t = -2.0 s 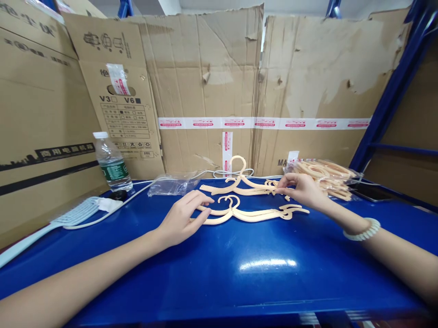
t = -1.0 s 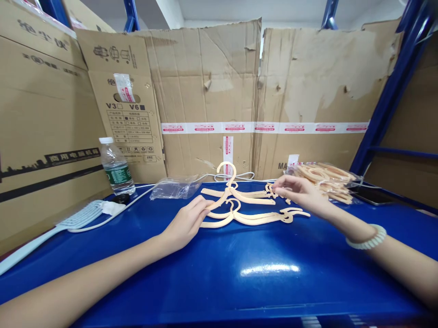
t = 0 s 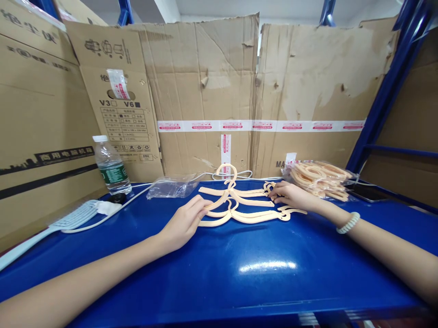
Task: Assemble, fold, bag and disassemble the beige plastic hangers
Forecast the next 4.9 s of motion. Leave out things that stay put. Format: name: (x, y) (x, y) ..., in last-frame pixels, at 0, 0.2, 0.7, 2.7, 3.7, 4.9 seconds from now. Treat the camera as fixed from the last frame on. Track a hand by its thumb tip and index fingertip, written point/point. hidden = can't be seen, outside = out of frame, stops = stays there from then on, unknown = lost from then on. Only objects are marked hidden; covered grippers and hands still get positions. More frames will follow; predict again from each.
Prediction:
beige plastic hanger: (229, 191) (229, 192) (227, 191) (234, 199) (228, 194) (227, 221)
beige hanger extension arm: hidden (275, 192) (277, 181) (281, 187) hidden (289, 223)
left hand: (206, 209)/(214, 208) (206, 209)/(214, 207) (206, 208)/(213, 207) (206, 211)/(215, 209) (205, 208)/(207, 208) (199, 227)/(199, 232)
right hand: (272, 199)/(270, 200) (272, 197)/(268, 199) (285, 171)/(281, 173) (267, 203)/(277, 200) unknown

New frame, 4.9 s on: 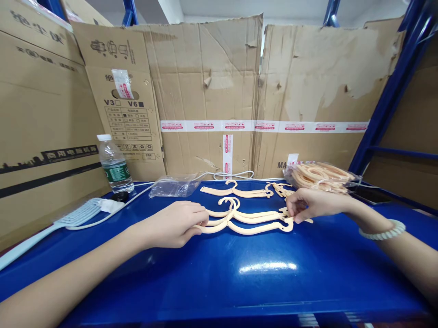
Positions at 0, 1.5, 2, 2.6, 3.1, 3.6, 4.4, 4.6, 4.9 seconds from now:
beige plastic hanger: (233, 191) (233, 191) (233, 191) (233, 191) (233, 191) (233, 192) (235, 191) (236, 189) (231, 178)
beige hanger extension arm: hidden hidden hidden hidden hidden hidden hidden (272, 190) (275, 178)
left hand: (201, 226)/(201, 231) (204, 220)/(204, 222) (203, 224)/(206, 222) (204, 216)/(205, 218) (202, 206)/(206, 205) (214, 196)/(220, 193) (220, 193)/(221, 194) (220, 189)/(221, 190) (217, 189)/(216, 189)
right hand: (293, 223)/(295, 220) (292, 215)/(301, 213) (287, 204)/(296, 206) (286, 202)/(290, 204) (281, 196)/(272, 193) unknown

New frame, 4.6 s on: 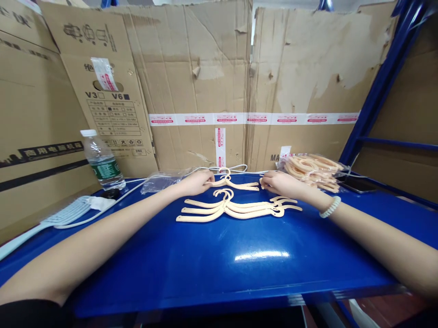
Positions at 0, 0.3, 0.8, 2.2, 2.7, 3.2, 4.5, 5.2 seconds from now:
beige plastic hanger: (227, 182) (220, 172) (213, 186) (217, 198) (215, 188) (214, 188) (224, 199) (224, 199)
beige hanger extension arm: (264, 182) (266, 170) (263, 184) (266, 184) (270, 180) (277, 183) (277, 198) (276, 198)
left hand: (212, 183)/(213, 184) (207, 183)/(207, 183) (201, 202)/(201, 200) (203, 206)/(205, 203) (204, 204)/(207, 199) (196, 202)/(199, 201) (197, 214)/(197, 220) (198, 214)/(197, 218)
right hand: (264, 185)/(265, 189) (269, 172)/(267, 173) (269, 177)/(265, 177) (259, 196)/(264, 198) (258, 191)/(264, 192) (277, 178)/(276, 178) (277, 208)/(282, 206) (280, 205)/(287, 205)

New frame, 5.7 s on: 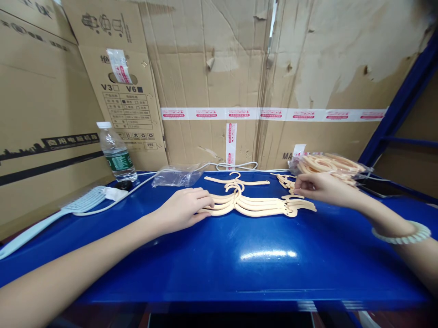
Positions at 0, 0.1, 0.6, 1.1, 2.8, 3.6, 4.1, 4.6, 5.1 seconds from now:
beige plastic hanger: (236, 181) (236, 181) (236, 181) (236, 181) (237, 173) (229, 186) (230, 194) stops
beige hanger extension arm: hidden hidden hidden hidden (285, 171) (292, 176) (285, 185) stops
left hand: (210, 211)/(210, 210) (210, 210)/(210, 208) (206, 203)/(205, 202) (206, 204)/(204, 204) (224, 175)/(225, 174) (214, 199)/(219, 195) (213, 202)/(219, 201) (215, 203)/(222, 200) (214, 204)/(224, 200)
right hand: (292, 191)/(299, 193) (292, 188)/(299, 191) (289, 182)/(294, 184) (283, 189)/(295, 195) (287, 174)/(287, 173) (280, 191)/(278, 187) (279, 199)/(280, 199) (280, 200)/(285, 199) (280, 202)/(284, 201)

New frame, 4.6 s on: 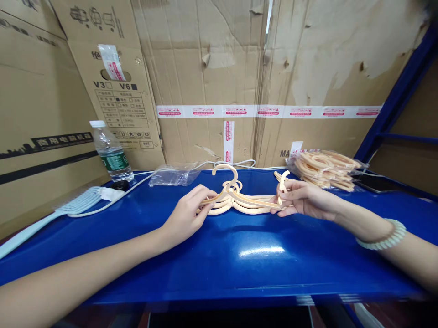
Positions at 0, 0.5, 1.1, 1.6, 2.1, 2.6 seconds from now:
beige hanger extension arm: (282, 184) (281, 184) (290, 175) (285, 181) (287, 177) (284, 180)
right hand: (278, 197)/(283, 196) (277, 199)/(282, 199) (277, 188)/(283, 189) stops

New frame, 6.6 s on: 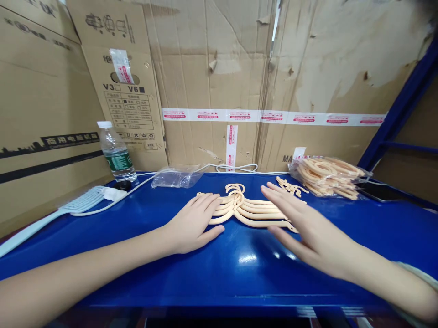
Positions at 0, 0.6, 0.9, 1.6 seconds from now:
bunch of small beige hanger parts: (290, 188) (291, 187) (291, 187) (262, 177)
left hand: (224, 228)/(225, 202) (233, 210)/(231, 194) stops
right hand: (274, 232)/(262, 200) (268, 186)/(269, 181) (277, 182)/(285, 181) (267, 177)/(259, 170)

